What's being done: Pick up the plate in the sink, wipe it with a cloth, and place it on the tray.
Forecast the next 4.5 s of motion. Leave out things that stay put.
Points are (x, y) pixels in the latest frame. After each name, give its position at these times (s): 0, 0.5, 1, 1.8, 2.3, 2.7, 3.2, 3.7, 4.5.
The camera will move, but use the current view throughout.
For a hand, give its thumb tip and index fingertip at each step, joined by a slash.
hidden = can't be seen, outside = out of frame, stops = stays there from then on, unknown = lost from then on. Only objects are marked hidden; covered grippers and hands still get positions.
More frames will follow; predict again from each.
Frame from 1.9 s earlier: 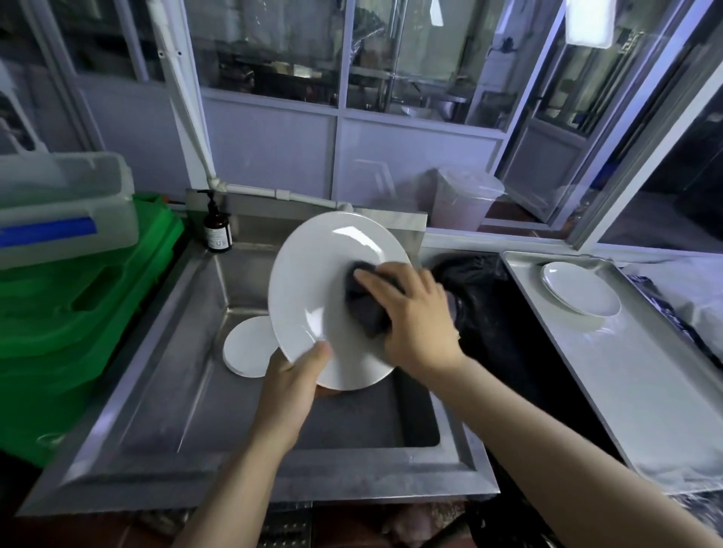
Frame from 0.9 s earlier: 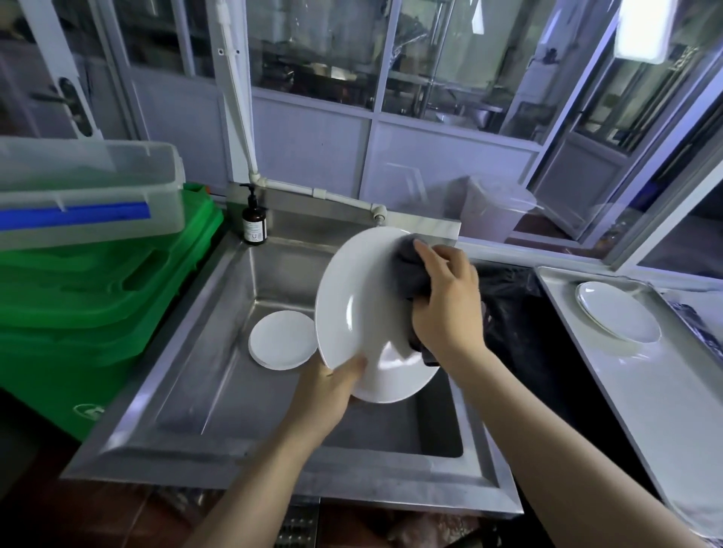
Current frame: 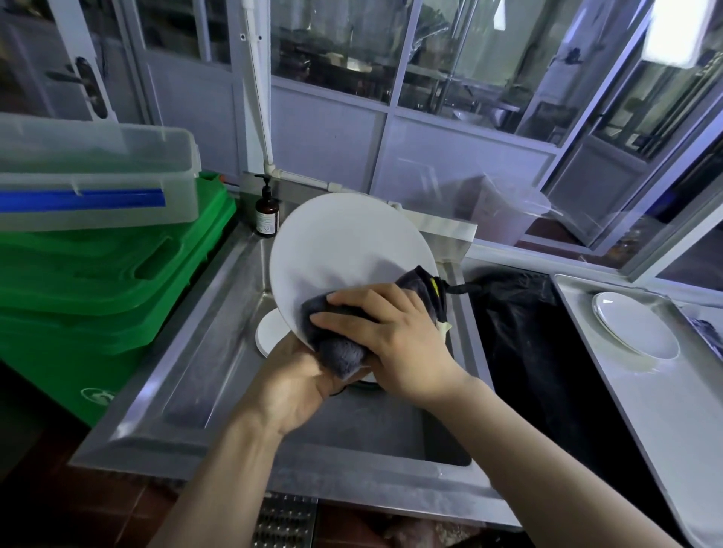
white round plate: (351, 278) (347, 280) (382, 273) (555, 321) (551, 303) (502, 279) (482, 271) (454, 294) (463, 241)
dark gray cloth: (350, 330) (394, 337) (410, 313) (581, 340) (618, 383) (558, 351) (539, 255) (448, 264) (502, 246)
left hand: (353, 337)/(365, 296) (333, 316)/(359, 304) (365, 317)/(370, 294) (487, 350)/(491, 343) (449, 293)/(451, 292) (476, 295)/(474, 278) (473, 302)/(436, 319) (437, 310)/(439, 305) (449, 262)/(455, 249)
right hand: (342, 348)/(319, 313) (383, 353)/(358, 333) (429, 318)/(400, 282) (636, 273)/(574, 285) (625, 319)/(579, 302) (568, 307)/(544, 308) (535, 251)/(544, 197) (447, 272)/(432, 225) (512, 264)/(503, 208)

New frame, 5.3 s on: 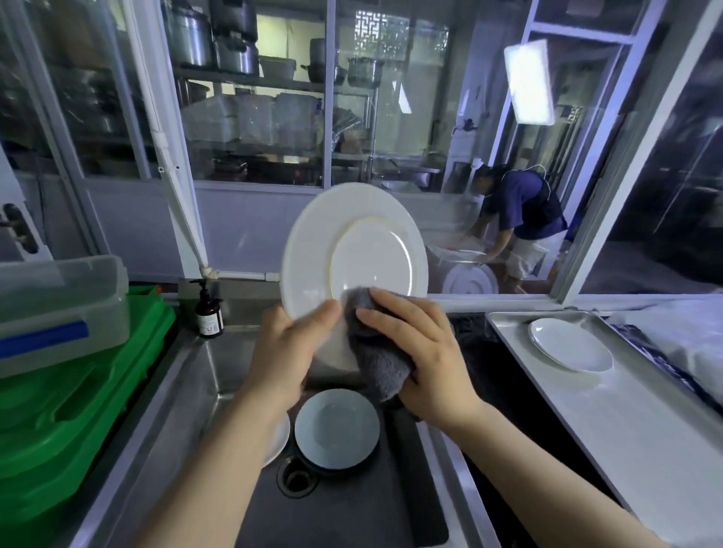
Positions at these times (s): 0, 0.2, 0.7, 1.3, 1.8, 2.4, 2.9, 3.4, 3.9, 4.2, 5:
white round plate: (354, 275) (355, 259) (327, 212) (344, 234) (363, 259) (347, 253) (337, 230) (341, 240) (384, 278) (389, 283) (347, 292)
dark gray cloth: (378, 345) (436, 246) (366, 298) (447, 304) (473, 319) (465, 247) (356, 310) (394, 318) (429, 312) (429, 335) (450, 355)
left hand: (341, 306)/(345, 288) (331, 289)/(338, 264) (308, 240)/(338, 234) (317, 269)/(316, 242) (298, 292)/(338, 279) (294, 271)/(306, 250) (316, 268)/(318, 256) (328, 271)/(335, 256) (376, 338)/(340, 354) (352, 363)/(399, 306) (330, 338)/(336, 317)
right hand: (385, 356)/(364, 309) (441, 256)/(430, 199) (382, 317)/(354, 256) (450, 253)/(443, 246) (445, 270)/(436, 244) (435, 242)/(443, 209) (344, 323)/(341, 260) (377, 325)/(379, 260) (418, 274)/(420, 278) (405, 281)/(409, 268) (459, 302)/(450, 303)

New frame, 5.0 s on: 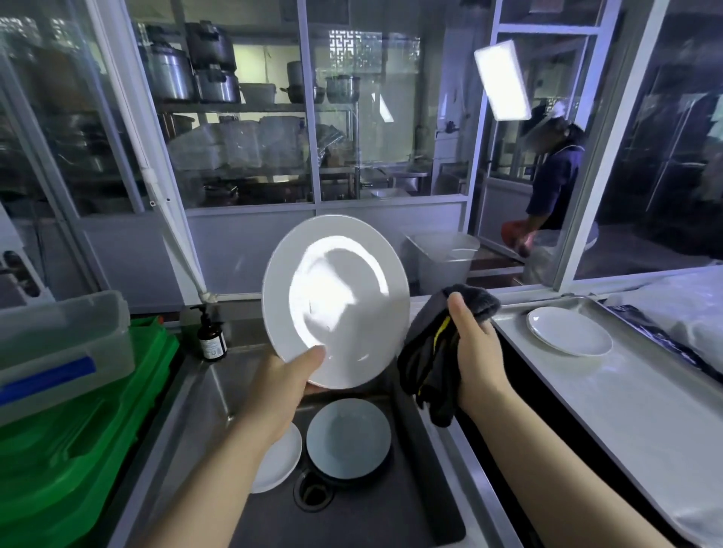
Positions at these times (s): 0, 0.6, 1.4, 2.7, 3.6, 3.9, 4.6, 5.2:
white round plate: (336, 302) (363, 322) (346, 319) (357, 428) (480, 459) (517, 431) (603, 366) (572, 332)
dark gray cloth: (437, 350) (418, 319) (344, 352) (483, 544) outside stops
left hand: (324, 347)/(327, 326) (350, 377)/(360, 350) (349, 401)/(346, 352) (345, 441)/(345, 426) (475, 459)/(475, 449) (487, 418)/(487, 412) (511, 390)/(511, 385) (516, 386)/(502, 384)
right hand: (444, 300)/(436, 302) (419, 314)/(414, 286) (335, 393)/(312, 353) outside/(462, 505) (554, 490)/(538, 459) (578, 465)/(569, 440) (650, 394)/(647, 381) (607, 348)/(607, 344)

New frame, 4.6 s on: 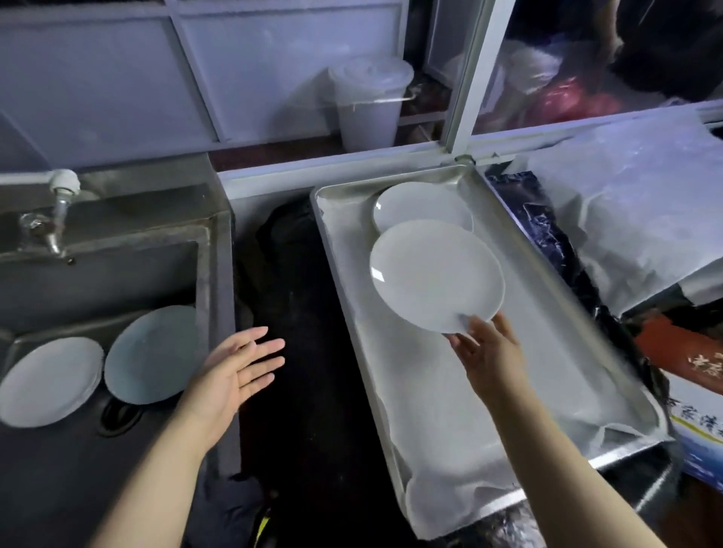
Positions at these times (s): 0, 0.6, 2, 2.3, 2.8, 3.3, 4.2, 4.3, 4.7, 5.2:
white round plate: (437, 276) (432, 219) (427, 218) stops
left hand: (253, 343)/(266, 329) (257, 339)/(261, 325) (273, 340)/(282, 325) (260, 347)/(270, 331) (103, 450)/(121, 424) outside outside outside outside outside
right hand: (465, 323)/(471, 304) (453, 248)/(462, 239) (442, 256)/(440, 259) (424, 281)/(413, 287) (306, 368)/(288, 375) (53, 511)/(32, 522) (47, 437)/(48, 440) (46, 429)/(52, 431) (61, 397)/(63, 407) (74, 402)/(84, 403)

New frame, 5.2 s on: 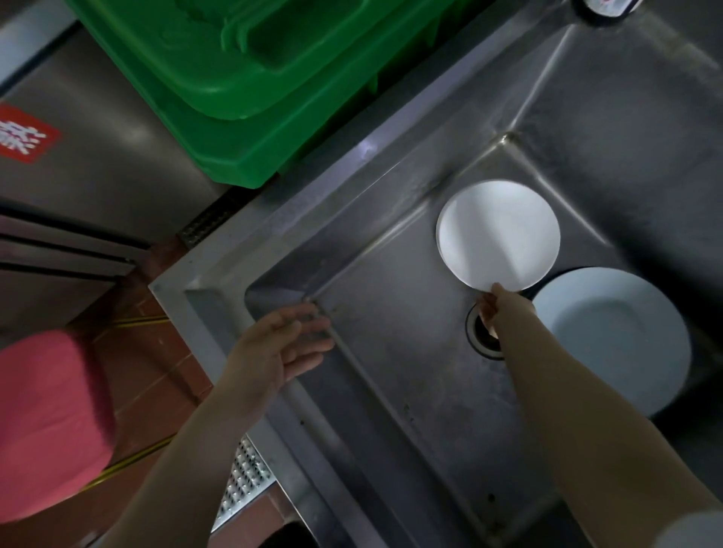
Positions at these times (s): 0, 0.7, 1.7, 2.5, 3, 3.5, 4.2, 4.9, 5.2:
white round plate: (498, 235) (493, 250) (427, 301) outside outside outside outside outside hidden
left hand: (300, 323)/(315, 311) (304, 323)/(321, 311) (192, 242)/(179, 261) outside unknown
right hand: (488, 285)/(489, 292) (490, 311)/(500, 291) (571, 534)/outside unknown

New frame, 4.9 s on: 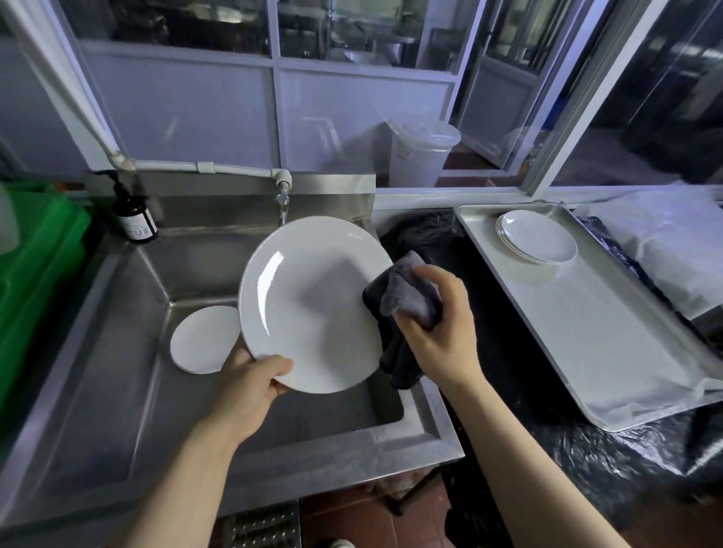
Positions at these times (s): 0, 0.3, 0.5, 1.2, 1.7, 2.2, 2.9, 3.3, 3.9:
white round plate: (319, 305) (309, 273) (281, 247) (278, 236) (285, 247) (289, 261) (271, 252) (265, 256) (195, 194)
dark gray cloth: (404, 313) (389, 263) (363, 274) (310, 281) (287, 282) (238, 287) (187, 258) (267, 189) (146, 259)
left hand: (295, 363)/(291, 318) (285, 351)/(282, 297) (277, 333)/(266, 280) (273, 324)/(269, 271) (271, 332)/(271, 279) (270, 334)/(270, 278) (252, 336)/(258, 273) (247, 331)/(250, 277) (177, 312)/(206, 239)
right hand: (401, 313)/(409, 272) (388, 284)/(380, 243) (371, 296)/(356, 250) (336, 305)/(302, 265) (305, 304)/(279, 267) (262, 311)/(232, 266) (245, 277)/(189, 219) (299, 195)/(274, 134) (196, 294)/(136, 255)

